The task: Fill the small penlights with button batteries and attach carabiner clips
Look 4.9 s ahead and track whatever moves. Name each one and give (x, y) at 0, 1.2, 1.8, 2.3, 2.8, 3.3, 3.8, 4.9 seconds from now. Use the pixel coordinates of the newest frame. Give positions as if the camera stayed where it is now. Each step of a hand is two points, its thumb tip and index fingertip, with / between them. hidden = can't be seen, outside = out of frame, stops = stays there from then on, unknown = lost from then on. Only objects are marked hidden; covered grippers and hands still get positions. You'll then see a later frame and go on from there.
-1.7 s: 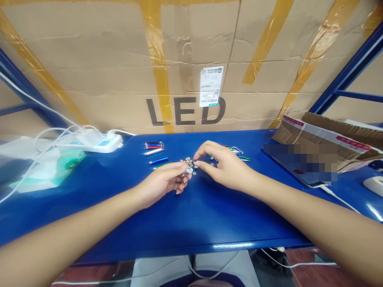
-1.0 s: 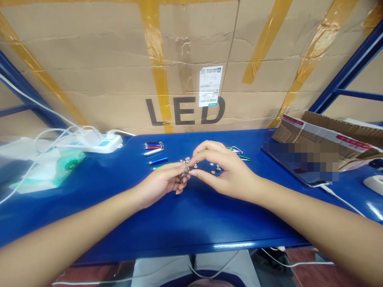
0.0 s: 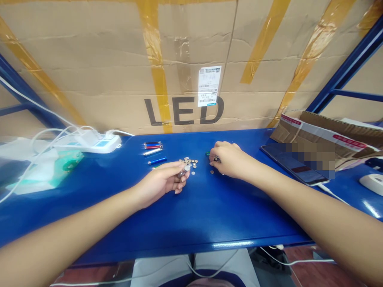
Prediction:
small metal penlight end cap: hidden hidden hidden (207, 154) (192, 158) (190, 160) (190, 162) (195, 167)
left hand: (188, 165)/(186, 176) (189, 167)/(187, 176) (187, 166)/(186, 175) (187, 167)/(187, 176) (186, 166)/(187, 174) (185, 164)/(188, 172) (184, 160)/(182, 172) (190, 169)/(188, 184)
right hand: (213, 161)/(212, 163) (199, 170)/(202, 170) (218, 154)/(215, 154) (208, 155)/(209, 156) (191, 164)/(190, 156) (190, 161)/(191, 159) (196, 163)/(190, 164) (198, 170)/(199, 172)

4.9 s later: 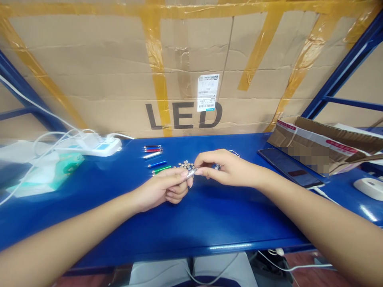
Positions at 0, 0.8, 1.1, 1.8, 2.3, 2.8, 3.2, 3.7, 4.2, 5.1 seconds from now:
silver penlight: (186, 175) (187, 189) (189, 186) (185, 182) (184, 182) (184, 181) (184, 181) (185, 177) (186, 178) (157, 153)
small metal penlight end cap: (194, 170) (197, 188) (198, 183) (196, 174) (195, 174) (193, 175) (193, 175) (192, 174) (192, 173) (166, 151)
left hand: (190, 172)/(188, 187) (191, 186)/(185, 200) (192, 185)/(188, 197) (190, 175)/(186, 189) (189, 176)/(185, 188) (193, 175)/(185, 190) (193, 183)/(189, 191) (190, 183)/(193, 181) (193, 175)/(190, 189) (163, 154)/(163, 152)
right hand: (197, 173)/(198, 175) (200, 187)/(206, 197) (202, 183)/(209, 193) (194, 171)/(208, 180) (195, 174)/(205, 184) (190, 172)/(203, 183) (187, 170)/(198, 185) (187, 167)/(200, 177) (192, 171)/(195, 184) (196, 161)/(199, 165)

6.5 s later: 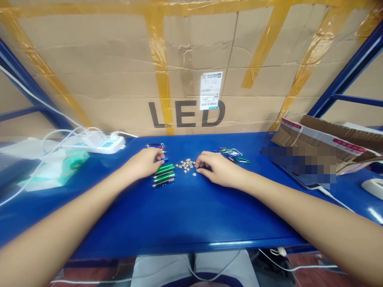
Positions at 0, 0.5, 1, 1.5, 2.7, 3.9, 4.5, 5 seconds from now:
blue penlight: (162, 160) (175, 159) (182, 164) (181, 164) (181, 166) (183, 165) stops
silver button battery: hidden (195, 161) (196, 157) (197, 155) (190, 169) hidden hidden hidden
silver button battery: hidden hidden hidden hidden hidden (198, 164) (195, 160) (191, 166)
left hand: (163, 160)/(164, 161) (185, 163)/(189, 159) (193, 174)/(193, 168) (192, 173)/(193, 167) (194, 176)/(193, 171) (191, 173)/(191, 168) stops
right hand: (199, 169)/(197, 170) (198, 162)/(195, 162) (197, 159)/(197, 157) (195, 158)/(195, 153) (191, 173)/(185, 168) (201, 164)/(198, 164) (197, 160)/(197, 160) (193, 167)/(191, 168)

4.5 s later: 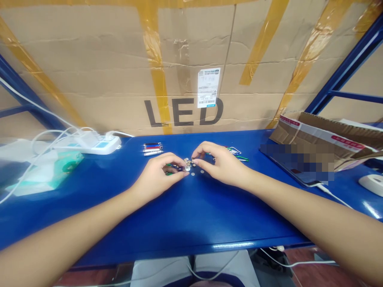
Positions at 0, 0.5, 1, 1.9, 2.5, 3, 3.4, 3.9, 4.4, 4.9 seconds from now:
silver button battery: (193, 159) (189, 167) (188, 167) (188, 169) (187, 169) hidden hidden hidden hidden hidden
silver button battery: hidden hidden hidden hidden hidden hidden (202, 170) (191, 168) (192, 171) hidden
right hand: (195, 160)/(195, 160) (191, 168)/(189, 168) (192, 169)/(188, 164) (193, 169)/(191, 171) (193, 169)/(190, 171) (203, 166)/(202, 166) (205, 169)/(203, 170) (190, 170)/(195, 169) (194, 156)/(197, 163) (215, 172)/(211, 171)

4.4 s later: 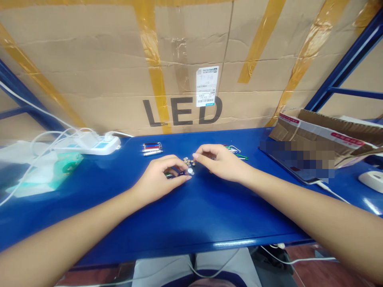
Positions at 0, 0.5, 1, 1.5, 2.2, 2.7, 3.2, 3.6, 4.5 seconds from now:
blue penlight: (181, 171) (180, 170) (181, 171) (182, 173) (179, 168) (181, 170) (182, 171) (186, 166) (186, 186)
small metal penlight end cap: hidden hidden hidden hidden hidden (206, 155) (190, 166) (191, 161) (197, 175)
silver button battery: hidden (210, 170) (198, 164) (190, 169) hidden hidden hidden hidden hidden
left hand: (190, 176)/(188, 173) (190, 174)/(187, 171) (190, 175)/(188, 171) (190, 177)/(189, 173) (189, 172)/(185, 167) (190, 175)/(188, 172) (191, 175)/(189, 170) (190, 170)/(193, 170) (192, 178)/(193, 193)
right hand: (193, 156)/(195, 163) (215, 171)/(211, 170) (200, 163)/(199, 166) (188, 172)/(190, 166) (218, 155)/(212, 153) (208, 156)/(207, 157) (193, 166)/(193, 169) (192, 161)/(193, 161) (197, 176)/(204, 183)

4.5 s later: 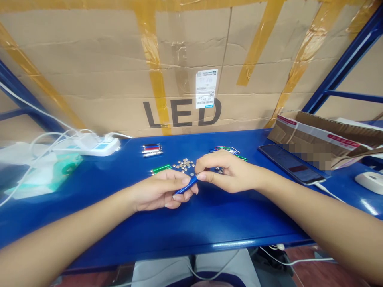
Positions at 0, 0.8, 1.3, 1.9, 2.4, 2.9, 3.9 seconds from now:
blue penlight: (186, 187) (179, 179) (180, 176) (189, 179) (180, 179) (185, 180) (155, 157)
small metal penlight end cap: (197, 176) (193, 172) (191, 170) (194, 175) (192, 174) (194, 171) (162, 155)
left hand: (192, 179)/(193, 194) (191, 180)/(195, 174) (190, 176)/(191, 172) (198, 184)/(193, 184) (191, 180)/(190, 178) (195, 179)/(191, 184) (152, 158)/(158, 154)
right hand: (198, 177)/(204, 184) (187, 170)/(205, 179) (186, 164)/(198, 170) (192, 167)/(207, 180) (187, 159)/(203, 178) (192, 169)/(205, 181) (200, 163)/(208, 171)

